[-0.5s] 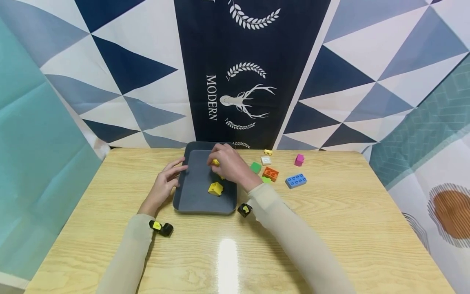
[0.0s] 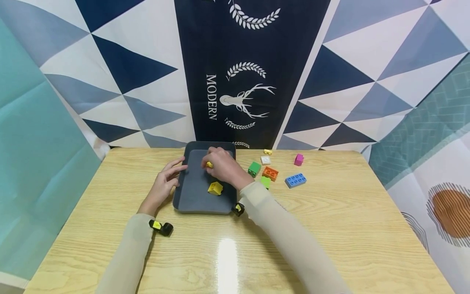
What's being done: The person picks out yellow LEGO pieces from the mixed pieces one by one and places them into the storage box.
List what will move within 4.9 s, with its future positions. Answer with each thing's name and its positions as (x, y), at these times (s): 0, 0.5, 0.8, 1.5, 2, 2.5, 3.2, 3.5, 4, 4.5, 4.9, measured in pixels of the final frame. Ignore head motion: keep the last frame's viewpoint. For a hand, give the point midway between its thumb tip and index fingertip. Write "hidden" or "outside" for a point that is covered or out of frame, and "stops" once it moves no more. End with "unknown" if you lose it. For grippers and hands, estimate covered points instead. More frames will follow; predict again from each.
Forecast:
flat square yellow LEGO plate: (209, 164) (209, 172) (209, 177) (209, 179) (208, 179) hidden hidden hidden (211, 179) stops
right hand: (211, 169) (213, 178) (214, 184) (214, 186) (212, 185) (204, 176) (202, 168) (206, 168) (218, 165) (232, 159) (241, 157)

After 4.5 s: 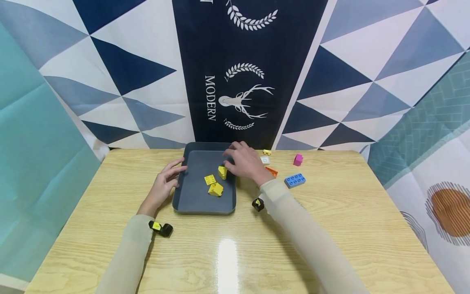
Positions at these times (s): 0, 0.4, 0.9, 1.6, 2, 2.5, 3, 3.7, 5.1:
right hand: (232, 160) (240, 157) (250, 156) unknown

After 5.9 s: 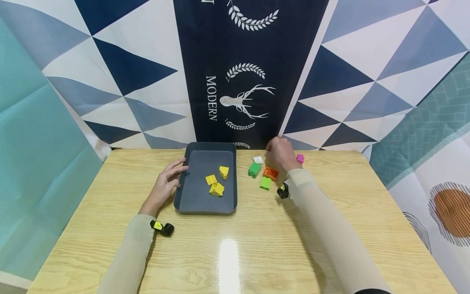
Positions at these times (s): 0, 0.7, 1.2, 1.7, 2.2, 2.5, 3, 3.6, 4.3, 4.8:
small narrow yellow LEGO piece: hidden hidden (264, 147) (259, 147) (254, 147) (251, 146) (240, 146) hidden hidden hidden
right hand: (276, 152) (275, 144) (271, 145) (265, 147) (259, 147) (255, 147) (245, 145) (235, 147) (216, 149) (216, 155)

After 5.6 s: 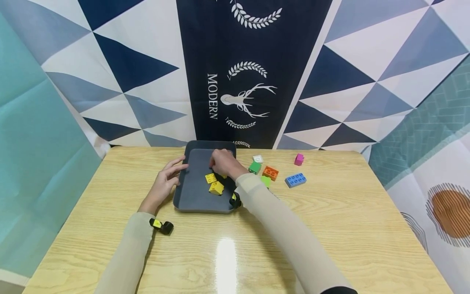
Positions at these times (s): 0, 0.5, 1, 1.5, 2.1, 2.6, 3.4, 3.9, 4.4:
right hand: (219, 168) (216, 170) (215, 172) (214, 172) (205, 154) (204, 151) (221, 153) (240, 151) unknown

